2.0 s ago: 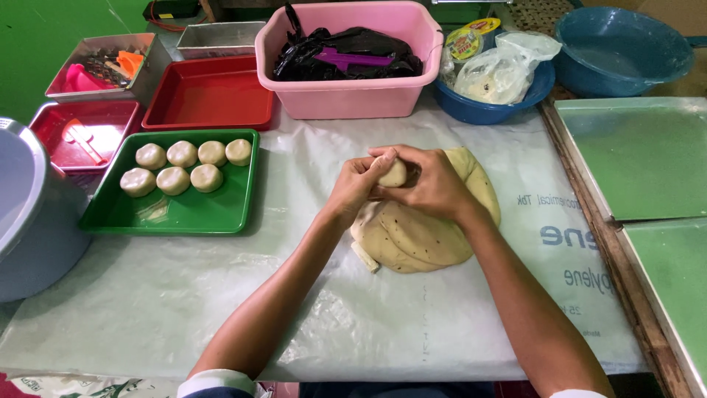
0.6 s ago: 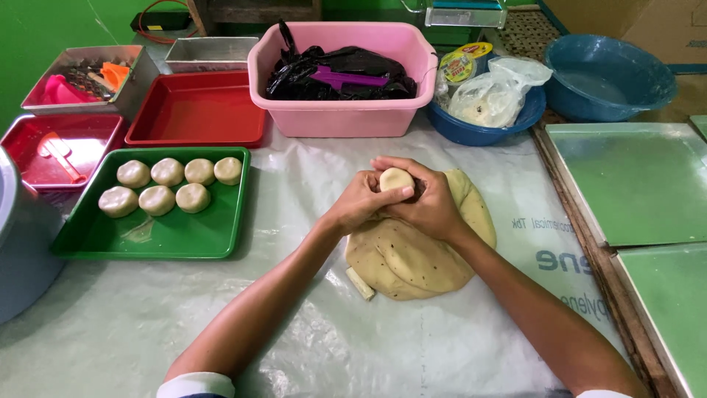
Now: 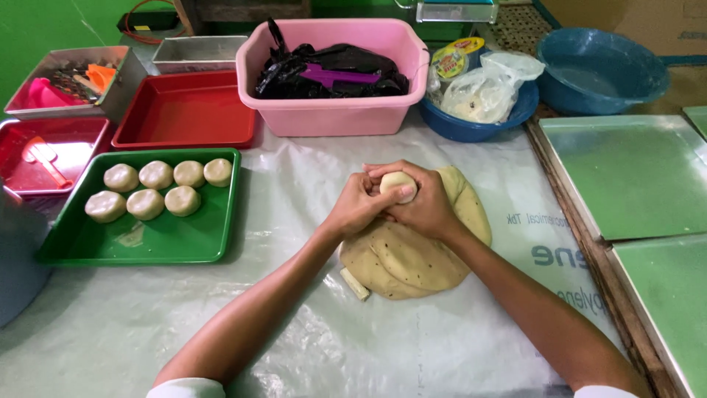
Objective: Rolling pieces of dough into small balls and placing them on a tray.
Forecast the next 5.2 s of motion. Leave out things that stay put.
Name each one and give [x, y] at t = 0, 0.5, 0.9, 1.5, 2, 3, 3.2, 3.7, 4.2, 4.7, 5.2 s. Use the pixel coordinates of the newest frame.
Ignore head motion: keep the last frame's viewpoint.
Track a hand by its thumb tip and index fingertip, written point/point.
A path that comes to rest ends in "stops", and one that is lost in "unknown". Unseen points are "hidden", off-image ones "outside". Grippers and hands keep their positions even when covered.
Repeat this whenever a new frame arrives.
small round dough ball: [398, 187] [391, 184] [400, 185] [413, 176] [393, 182] [394, 192] [398, 189] [388, 183] [395, 184] [384, 180] [393, 183]
left hand: [407, 189]/[402, 192] [416, 188]/[403, 197] [414, 193]/[407, 196] [412, 185]/[407, 201] [405, 181]/[401, 201] [408, 185]/[403, 194] [412, 190]/[406, 199] [409, 190]/[401, 198] [399, 175]/[399, 192] [399, 178]/[396, 190] [387, 166]/[397, 187]
right hand: [372, 203]/[367, 173] [377, 201]/[371, 166] [373, 202]/[381, 174] [382, 192]/[392, 174] [384, 199]/[381, 162] [377, 205]/[370, 177] [378, 201]/[380, 178] [376, 201]/[380, 163] [381, 197]/[375, 165] [376, 200]/[383, 160] [367, 202]/[377, 163]

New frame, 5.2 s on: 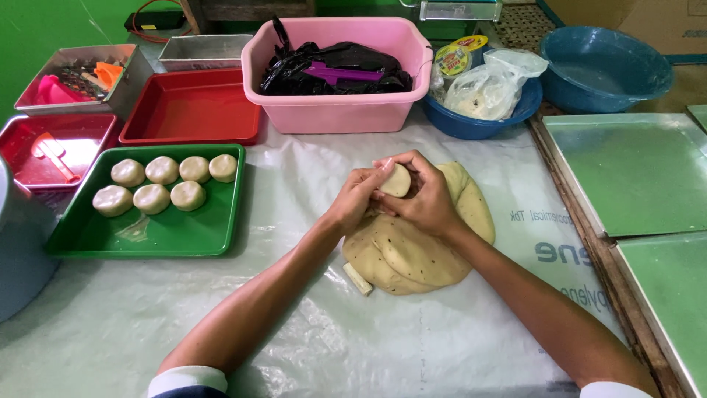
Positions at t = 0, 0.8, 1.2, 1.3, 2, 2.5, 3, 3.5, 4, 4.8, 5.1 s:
small round dough ball: [394, 180] [390, 179] [384, 179] [383, 177] [386, 186] [382, 187] [380, 188] [380, 188] [381, 188] [398, 180] [400, 192]
left hand: [388, 164]/[398, 185] [398, 169]/[399, 188] [391, 164]/[395, 186] [405, 180]/[402, 186] [412, 203]/[398, 201] [415, 200]/[402, 190] [414, 205]/[402, 191] [409, 203]/[399, 186] [412, 202]/[402, 187] [409, 179]/[391, 150] [411, 195]/[389, 149]
right hand: [368, 199]/[378, 161] [375, 194]/[375, 159] [372, 199]/[378, 154] [374, 198]/[379, 159] [396, 186]/[378, 168] [386, 185]/[374, 172] [383, 190]/[367, 177] [378, 194]/[370, 178] [372, 200]/[370, 170] [380, 188]/[406, 165] [375, 191]/[381, 172]

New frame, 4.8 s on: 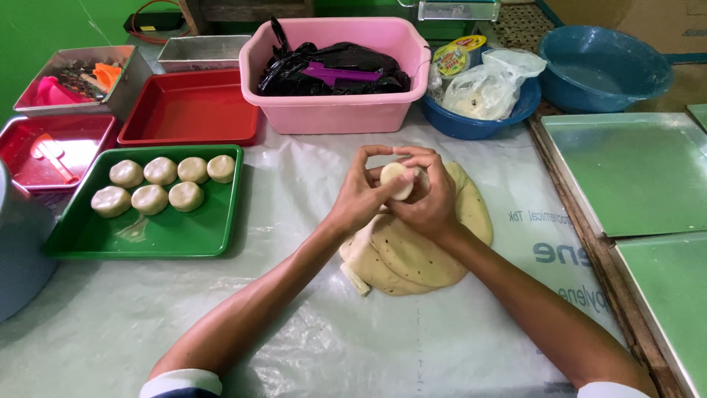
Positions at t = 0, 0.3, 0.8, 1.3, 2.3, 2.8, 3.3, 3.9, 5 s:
small round dough ball: [397, 180] [398, 192] [395, 186] [385, 190] [383, 173] [393, 185] [398, 195] [399, 195] [405, 195]
left hand: [407, 179]/[390, 150] [409, 195]/[388, 149] [406, 200]/[393, 151] [387, 166]/[397, 160] [391, 172]/[392, 166] [414, 192]/[408, 193] [409, 185]/[408, 196] [410, 210]/[405, 198] [409, 208]/[408, 192]
right hand: [379, 188]/[404, 165] [373, 190]/[379, 172] [384, 187]/[375, 169] [368, 201]/[379, 174] [379, 184]/[390, 154] [382, 191]/[378, 167] [378, 196]/[378, 163] [374, 194]/[375, 177] [389, 189]/[388, 182]

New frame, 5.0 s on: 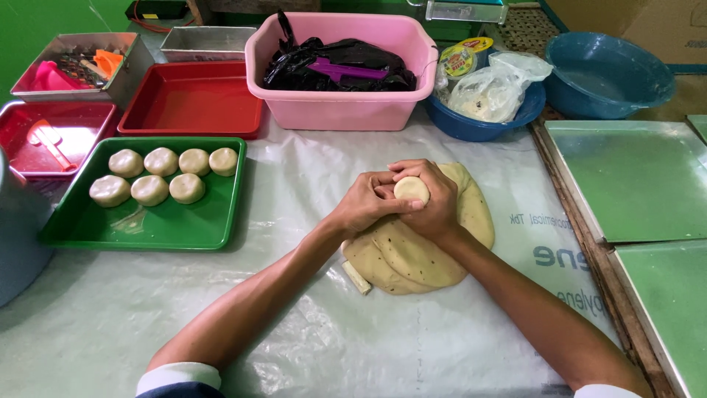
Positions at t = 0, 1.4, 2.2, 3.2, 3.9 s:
small round dough ball: [411, 192] [392, 176] [395, 173] [393, 174] [407, 186]
left hand: [414, 206]/[413, 190] [394, 168]/[404, 174] [386, 157]/[406, 161] [394, 157]/[398, 168] [413, 201]/[413, 188]
right hand: [396, 186]/[394, 179] [378, 190]/[396, 151] [379, 185]/[402, 155] [380, 184]/[395, 149] [393, 184]/[390, 171]

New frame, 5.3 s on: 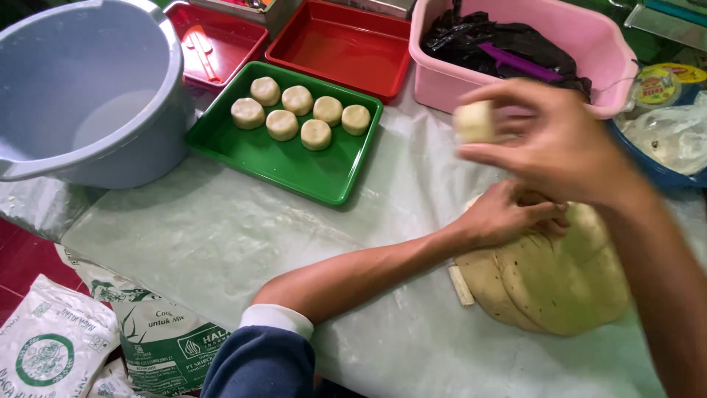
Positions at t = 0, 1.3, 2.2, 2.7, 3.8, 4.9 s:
small round dough ball: [475, 124] [349, 142] [400, 146] stops
left hand: [557, 210]/[561, 211] [559, 217]/[563, 212] [569, 184]/[577, 179] [602, 189]/[569, 190] [573, 219]/[571, 174] [590, 236]/[570, 204]
right hand: [466, 168]/[462, 103] [352, 148]/[349, 125] [587, 193]/[581, 187] [566, 212]/[569, 198] [567, 232]/[571, 190] [586, 213]/[591, 199]

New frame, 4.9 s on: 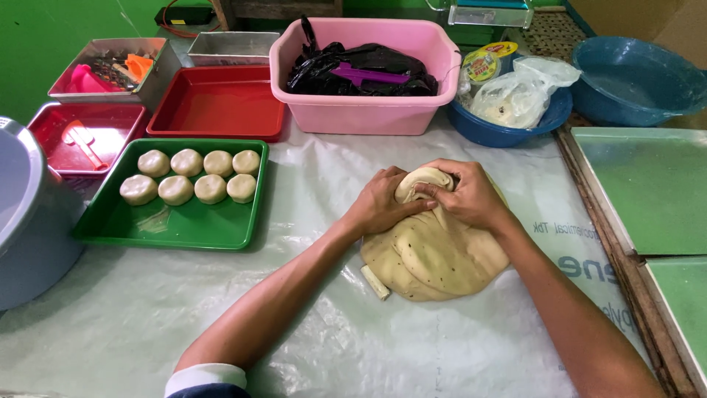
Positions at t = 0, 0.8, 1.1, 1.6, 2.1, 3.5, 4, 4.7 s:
small folded piece of dough: [424, 184] [421, 186] [420, 186] [416, 186] [406, 192] [411, 199] stops
left hand: [431, 208]/[417, 186] [423, 200]/[421, 186] [417, 197]/[416, 196] [418, 195]/[411, 198] [435, 223]/[412, 163] [428, 200]/[421, 195] [430, 203]/[420, 204] [429, 194]/[405, 202]
right hand: [417, 191]/[417, 178] [422, 174]/[424, 181] [435, 199]/[422, 177] [431, 198]/[424, 181] [418, 203]/[416, 192] [441, 152]/[438, 159] [433, 156]/[431, 164] [433, 157]/[429, 161]

